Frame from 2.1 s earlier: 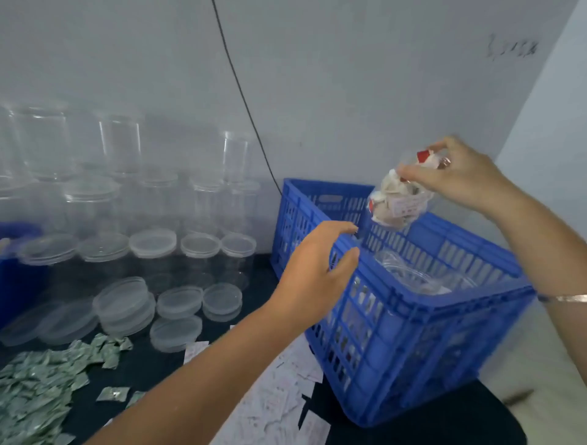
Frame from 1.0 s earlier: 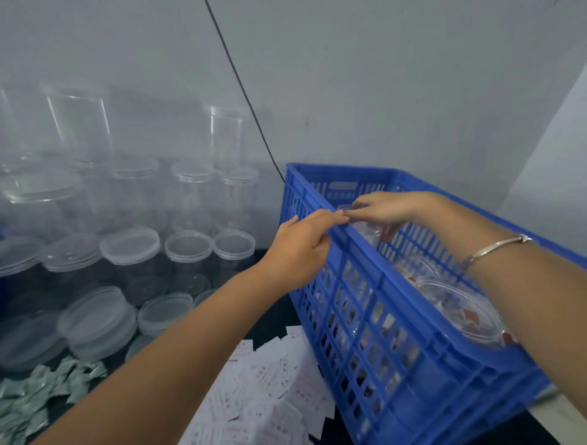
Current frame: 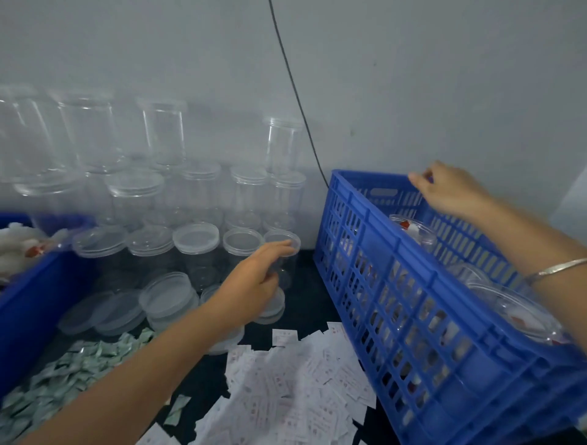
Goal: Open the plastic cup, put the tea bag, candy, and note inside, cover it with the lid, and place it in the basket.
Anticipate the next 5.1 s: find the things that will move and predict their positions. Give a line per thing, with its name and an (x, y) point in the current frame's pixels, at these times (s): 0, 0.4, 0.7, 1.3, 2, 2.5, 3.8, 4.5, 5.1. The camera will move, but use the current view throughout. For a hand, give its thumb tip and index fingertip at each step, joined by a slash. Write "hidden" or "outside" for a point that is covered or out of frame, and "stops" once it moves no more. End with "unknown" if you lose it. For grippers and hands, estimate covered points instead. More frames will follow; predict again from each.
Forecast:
clear plastic cup: (140, 208) (140, 208) (140, 208) (133, 228) outside outside outside outside outside
translucent plastic lid: (135, 183) (135, 183) (135, 183) (126, 194) outside outside outside outside outside
left hand: (270, 273)/(296, 247) (185, 242)/(201, 229) (120, 222)/(113, 207) (131, 251)/(128, 218) outside outside outside outside outside
right hand: (410, 173)/(426, 185) (245, 187)/(260, 192) (145, 206)/(179, 185) (127, 242)/(164, 201) (102, 440)/outside outside outside outside outside

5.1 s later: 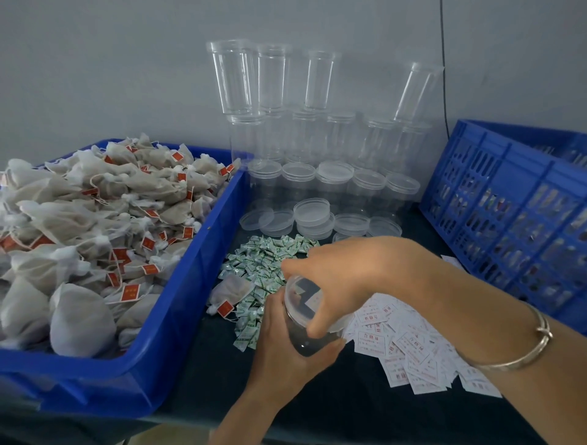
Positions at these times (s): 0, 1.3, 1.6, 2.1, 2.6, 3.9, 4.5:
clear plastic cup: (314, 326) (319, 318) (320, 318) (319, 314) (319, 317) (320, 318) (320, 328)
translucent plastic lid: (315, 301) (363, 218) (353, 221) stops
left hand: (346, 344)/(304, 286) (345, 348)/(307, 284) (344, 353)/(312, 291) (347, 345)/(314, 281) (342, 358)/(333, 287) (179, 219)/(177, 214) (325, 275)/(340, 270)
right hand: (305, 331)/(293, 283) (349, 226)/(367, 209) (334, 213)/(367, 202) (333, 256)/(347, 216) (297, 326)/(316, 275) (296, 329)/(328, 273) (297, 323)/(326, 272)

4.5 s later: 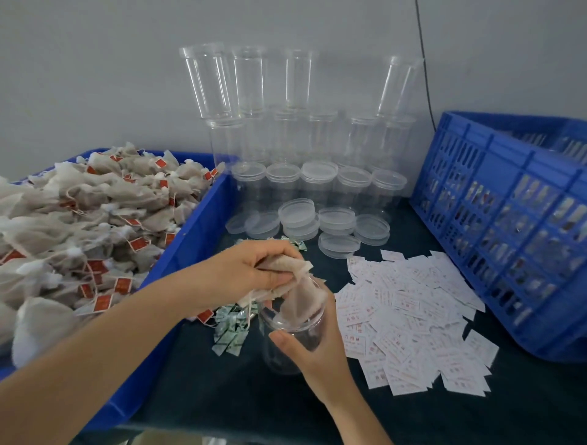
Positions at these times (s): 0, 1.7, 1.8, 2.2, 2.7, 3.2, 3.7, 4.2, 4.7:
white tea bags with red tags: (293, 289) (284, 261) (293, 278) (290, 315) (290, 315) (290, 315) (290, 315) hidden hidden
white tea bag with red tag: hidden hidden hidden hidden hidden (128, 224) (292, 318) stops
left hand: (292, 278)/(307, 272) (292, 273)/(299, 240) (301, 288)/(312, 257) (143, 251)/(151, 244) (142, 276)/(139, 274) (142, 215)/(136, 218) (265, 256)/(263, 245) (134, 276)/(146, 275) (122, 286)/(112, 286)

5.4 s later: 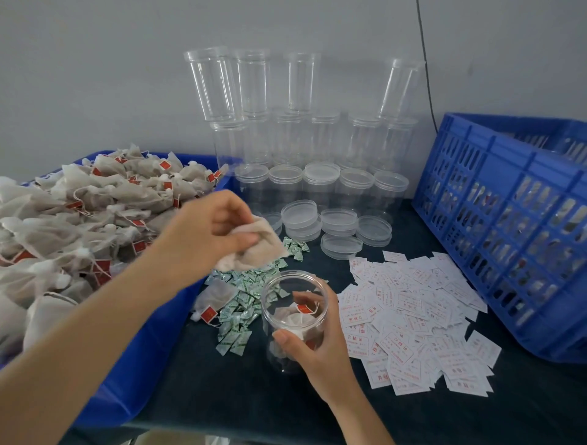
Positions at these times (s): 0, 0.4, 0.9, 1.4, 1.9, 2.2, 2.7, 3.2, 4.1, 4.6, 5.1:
clear plastic cup: (293, 323) (294, 323) (301, 319) (301, 318) (302, 317) (301, 318) (302, 317) (304, 317) (290, 316) (399, 240) outside
white tea bag with red tag: (254, 247) (299, 303) (299, 303) (299, 303) (299, 303) (299, 303) (299, 303) (299, 303) hidden hidden hidden
small green wrapped candy: hidden hidden hidden (348, 263) (354, 274) hidden hidden hidden hidden hidden hidden
white paper note with red print: hidden hidden hidden hidden hidden hidden (341, 300) (321, 253) (298, 307) (411, 230) hidden
left hand: (257, 241)/(255, 224) (308, 277)/(294, 245) (334, 316)/(300, 259) (335, 316)/(302, 259) (335, 316)/(301, 260) (334, 317)/(302, 259) (334, 319)/(303, 265) (334, 317)/(303, 263) (311, 358)/(267, 267) (432, 292)/(407, 228) (528, 171)/(547, 167)
right hand: (270, 334)/(302, 277) (275, 326)/(303, 275) (318, 280)/(313, 269) (316, 251)/(321, 253) (321, 272)/(321, 273) (320, 310)/(321, 302) (328, 288)/(329, 284) (318, 241)/(326, 233) (270, 324)/(294, 268) (383, 245)/(385, 191) outside

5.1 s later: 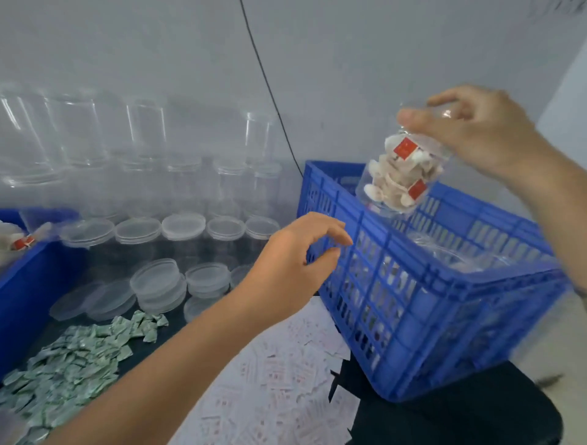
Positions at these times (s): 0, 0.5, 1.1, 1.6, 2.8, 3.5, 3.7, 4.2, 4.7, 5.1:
clear plastic cup: (405, 167) (416, 190) (359, 188) (356, 192) (364, 210) hidden hidden hidden hidden hidden
clear plastic cup: (148, 131) (148, 131) (148, 131) (148, 131) (148, 131) (148, 131) (148, 131) (148, 131) (143, 125) (131, 160)
translucent plastic lid: (145, 104) (145, 104) (145, 104) (145, 104) (145, 104) (145, 104) (145, 104) (145, 104) (138, 100) (124, 131)
left hand: (336, 249)/(350, 245) (361, 207)/(377, 203) (324, 185)/(336, 173) (316, 192)/(336, 179) (314, 197)/(334, 177) (230, 214)/(241, 186) (171, 196)/(178, 173) (117, 142)/(126, 121) (134, 150)/(134, 135) (140, 173)/(101, 123)
right hand: (406, 106)/(415, 103) (399, 167)/(429, 158) (344, 181)/(367, 178) (334, 188)/(343, 191) (340, 208)/(348, 219) (327, 147)/(332, 157) (246, 147)/(251, 151) (137, 126)/(173, 112) (146, 140)/(159, 117) (171, 141)/(148, 130)

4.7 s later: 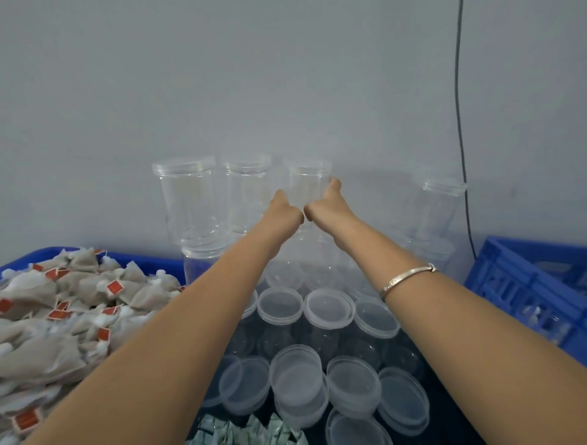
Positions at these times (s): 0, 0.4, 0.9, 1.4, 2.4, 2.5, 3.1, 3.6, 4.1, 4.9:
clear plastic cup: (308, 193) (332, 263) outside outside outside outside outside outside outside outside
translucent plastic lid: (309, 167) (331, 227) outside outside outside outside outside outside (406, 419) outside
left hand: (298, 221)/(297, 203) (351, 289)/(305, 214) outside outside outside outside outside outside outside outside
right hand: (311, 211)/(323, 183) (386, 242)/(353, 223) outside outside outside outside outside outside (402, 392)/(416, 396) outside

